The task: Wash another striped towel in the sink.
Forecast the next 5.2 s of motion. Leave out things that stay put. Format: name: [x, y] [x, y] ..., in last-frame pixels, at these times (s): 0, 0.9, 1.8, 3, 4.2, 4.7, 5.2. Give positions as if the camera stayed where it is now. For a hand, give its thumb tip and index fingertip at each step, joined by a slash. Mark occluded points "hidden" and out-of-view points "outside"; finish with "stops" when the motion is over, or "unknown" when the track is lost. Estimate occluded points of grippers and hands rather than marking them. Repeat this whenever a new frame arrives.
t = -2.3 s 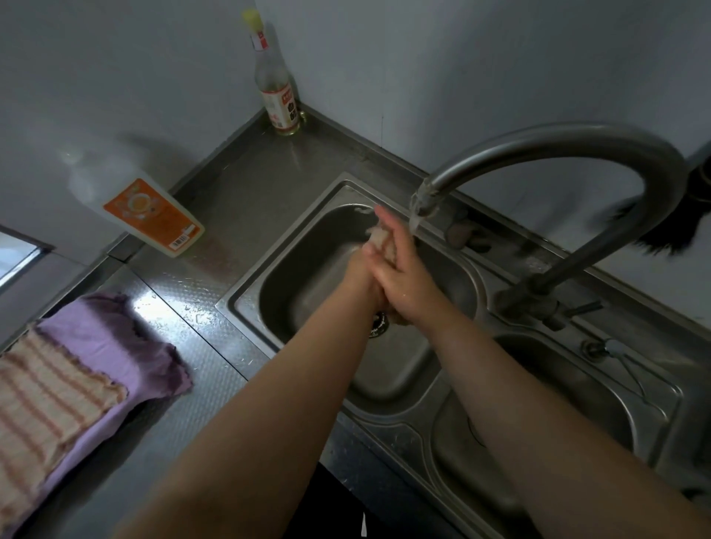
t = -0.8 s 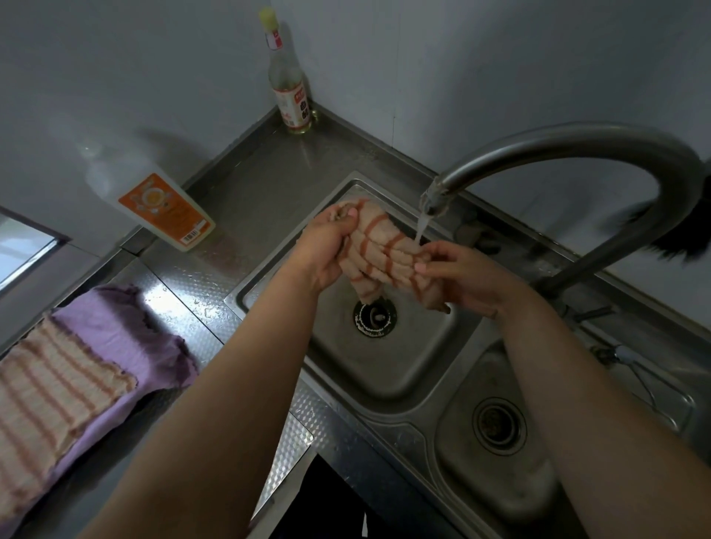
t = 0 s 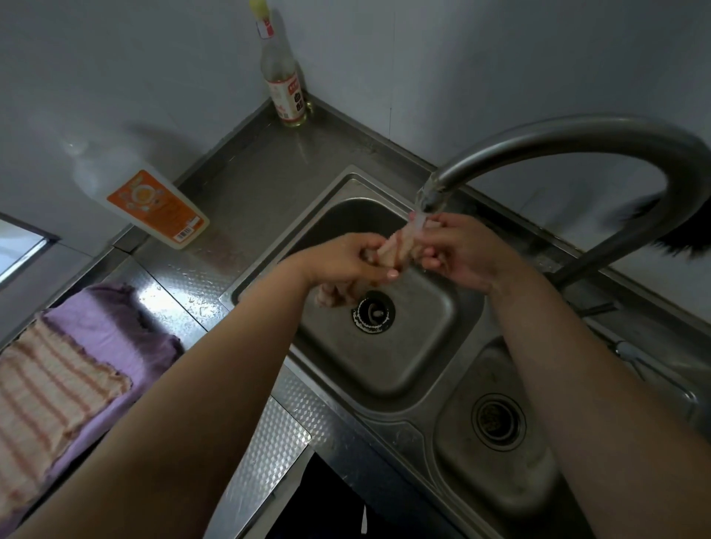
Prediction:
beige towel with red stripes: [387, 256] [393, 285] [383, 247] [390, 267] [412, 258] [415, 251] [402, 264]
left hand: [395, 270]/[395, 261] [395, 219]/[410, 224] [360, 231]/[378, 230] [385, 220]/[417, 254] [423, 228]/[423, 239] [375, 233]/[375, 230] [406, 222]/[416, 273]
right hand: [414, 232]/[405, 228] [398, 209]/[391, 238] [417, 239]/[418, 247] [430, 219]/[414, 231] [385, 288]/[386, 253] [421, 243]/[412, 233] [409, 202]/[396, 224]

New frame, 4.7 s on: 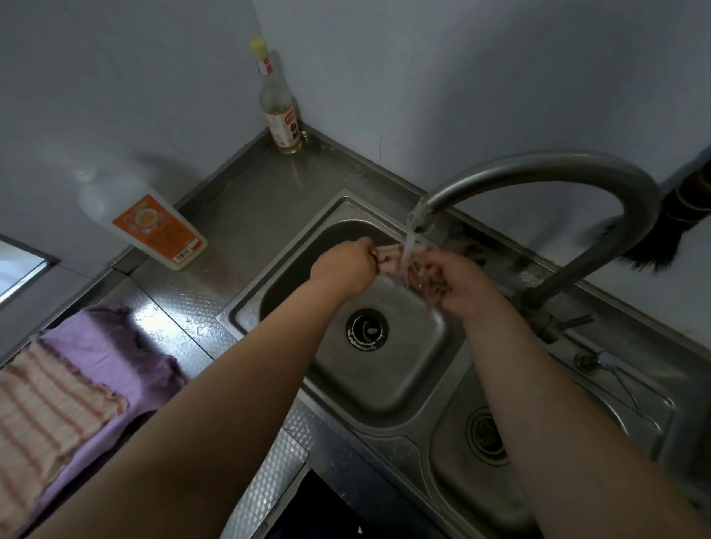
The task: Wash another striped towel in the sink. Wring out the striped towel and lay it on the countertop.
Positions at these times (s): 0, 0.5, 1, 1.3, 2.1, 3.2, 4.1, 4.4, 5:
beige towel with red stripes: [407, 269] [396, 280] [379, 261] [392, 265] hidden [386, 309] [358, 312] [345, 311] [300, 345]
left hand: [369, 252]/[369, 250] [398, 242]/[408, 289] [354, 238]/[361, 252] [355, 222]/[372, 217] [405, 257]/[416, 287] [383, 295]/[376, 290] [341, 330]/[334, 316] [326, 366]/[321, 356] [312, 317]/[339, 324]
right hand: [412, 261]/[404, 252] [401, 224]/[389, 244] [401, 253]/[397, 253] [410, 295]/[395, 281] [398, 207]/[407, 216] [545, 311]/[595, 300] [390, 319]/[386, 322] [397, 267]/[384, 278] [353, 356]/[321, 304]

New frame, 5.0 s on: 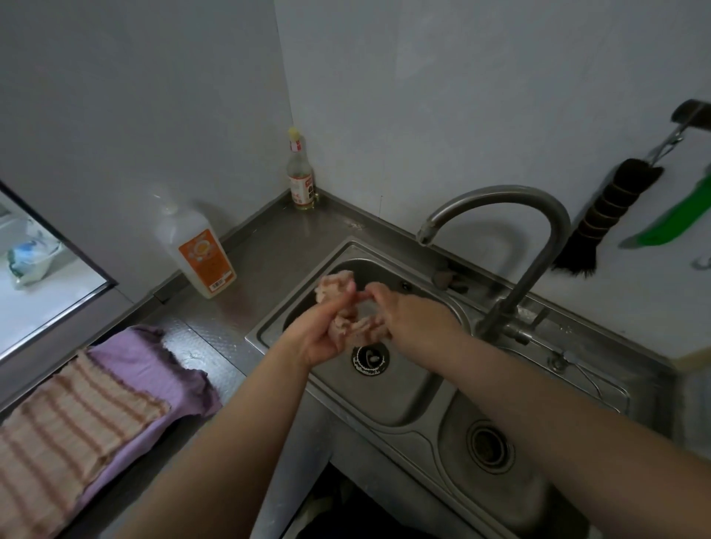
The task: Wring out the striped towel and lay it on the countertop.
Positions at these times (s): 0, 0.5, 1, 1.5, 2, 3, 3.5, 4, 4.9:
beige towel with red stripes: [350, 315] [388, 314] [387, 302] [403, 324] [411, 300] [412, 339] [408, 295] [413, 295] [318, 358]
left hand: [363, 288]/[376, 300] [373, 314]/[386, 283] [408, 321]/[395, 327] [408, 365]/[398, 342] [423, 291]/[426, 282] [427, 377]/[410, 373] [422, 280]/[427, 265] [428, 280]/[433, 266] [304, 351]/[315, 345]
right hand: [386, 324]/[364, 285] [398, 321]/[400, 320] [410, 340]/[392, 283] [406, 308]/[411, 307] [396, 316]/[419, 309] [416, 329]/[415, 311] [397, 310]/[421, 306] [393, 309]/[422, 309] [316, 324]/[320, 328]

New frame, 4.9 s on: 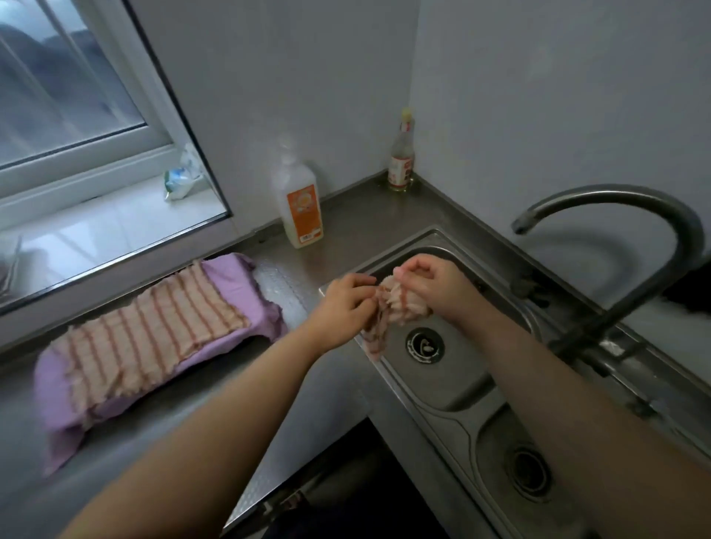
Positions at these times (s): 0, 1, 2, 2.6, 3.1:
beige towel with red stripes: [390, 308] [157, 329] [94, 333] [79, 324] [127, 332]
left hand: [379, 298]/[388, 299] [135, 321]/[128, 335] [55, 318]/[55, 333] [10, 299]/[4, 310] [86, 389]/[100, 376]
right hand: [397, 275]/[400, 279] [123, 283]/[138, 304] [94, 294]/[102, 289] [116, 267]/[115, 269] [186, 340]/[175, 337]

